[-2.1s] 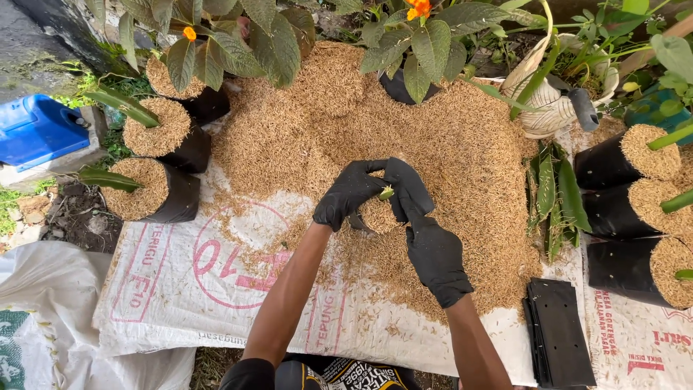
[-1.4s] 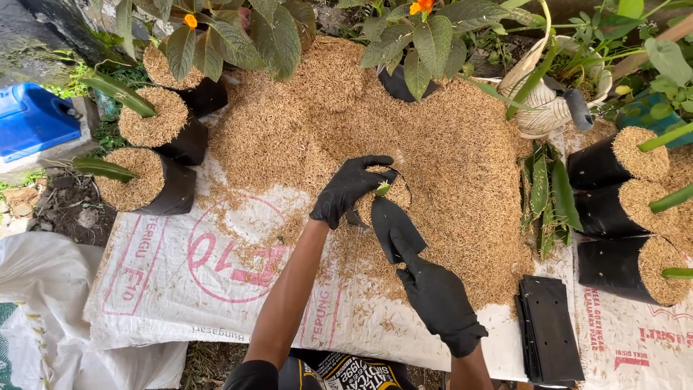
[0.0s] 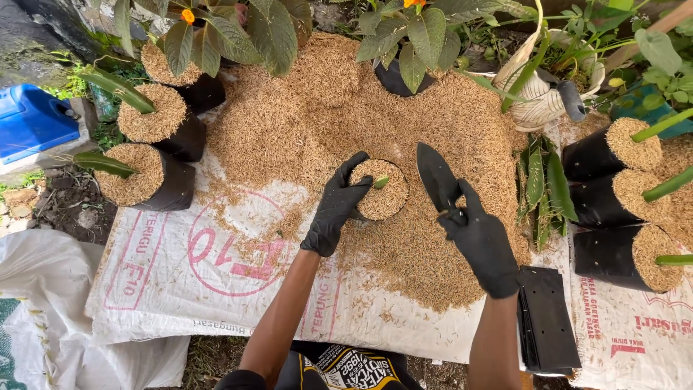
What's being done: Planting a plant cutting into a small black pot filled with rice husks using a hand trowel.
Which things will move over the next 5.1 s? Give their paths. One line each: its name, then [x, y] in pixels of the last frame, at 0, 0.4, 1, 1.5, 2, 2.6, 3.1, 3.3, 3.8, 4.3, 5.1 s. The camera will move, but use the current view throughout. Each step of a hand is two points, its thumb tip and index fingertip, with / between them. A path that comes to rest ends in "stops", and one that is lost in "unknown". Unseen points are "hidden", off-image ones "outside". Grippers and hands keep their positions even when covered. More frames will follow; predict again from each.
black hand trowel: [442, 190] [381, 156] [388, 155] [410, 196] [420, 208] [449, 216] [435, 155] [385, 145] [405, 139] [435, 173] [445, 224]
left hand: [369, 178]/[362, 154] [361, 181]/[354, 165] [381, 166]/[365, 155] [394, 170]/[394, 156] [393, 167]/[396, 150] [355, 183]/[352, 148] [378, 224]/[350, 169] [378, 225]/[349, 168] [382, 227]/[352, 167] [376, 218]/[352, 175] [370, 223]/[374, 199]
right hand: [436, 224]/[458, 182] [409, 166]/[393, 124] [407, 174]/[390, 139] [414, 230]/[419, 214] [414, 244]/[420, 220] [454, 260]/[454, 222] [444, 165]/[450, 161] [389, 160]/[395, 155] [412, 156]/[419, 147] [447, 195]/[453, 182] [473, 251]/[477, 233]

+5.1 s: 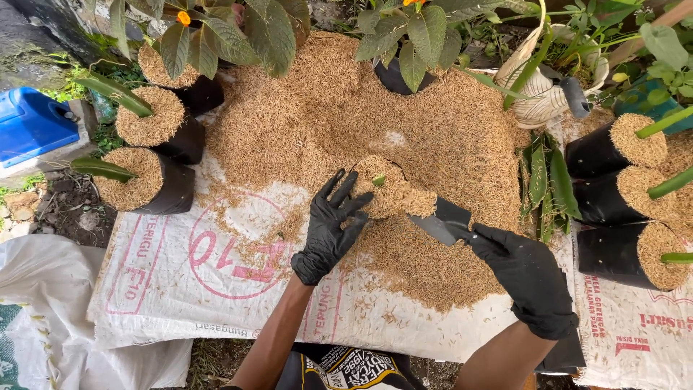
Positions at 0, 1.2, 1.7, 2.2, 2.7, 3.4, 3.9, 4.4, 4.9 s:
black hand trowel: [446, 222] [430, 219] [434, 207] [438, 178] [413, 183] [411, 180] [430, 206] [405, 224] [403, 226]
left hand: [370, 222]/[373, 198] [369, 223]/[371, 206] [365, 205]/[372, 181] [373, 166]/[363, 138] [401, 169]/[397, 147] [405, 168]/[397, 152] [402, 163]/[394, 151] [402, 166]/[396, 159] [393, 164]/[392, 154]
right hand: [475, 249]/[479, 231] [459, 244]/[463, 221] [459, 234]/[466, 213] [453, 209]/[461, 190] [413, 213]/[430, 169] [419, 219]/[404, 178] [422, 243]/[426, 208] [415, 263]/[403, 224] [422, 262]/[405, 219]

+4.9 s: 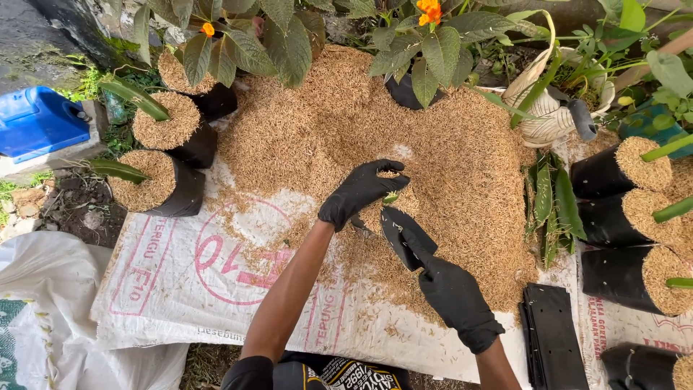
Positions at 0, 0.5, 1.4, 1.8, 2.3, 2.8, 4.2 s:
black hand trowel: [410, 242] [425, 168] [418, 170] [426, 201] [423, 266] [385, 230] [416, 208]
left hand: [405, 180]/[402, 170] [386, 186]/[373, 157] [383, 169]/[378, 157] [410, 178]/[408, 170] [374, 174]/[382, 158] [377, 197]/[381, 158] [372, 183]/[384, 168]
right hand: [428, 279]/[413, 235] [442, 182]/[443, 148] [436, 201]/[426, 163] [422, 237]/[431, 217] [432, 306]/[424, 267] [392, 265]/[383, 231] [411, 244]/[424, 228]

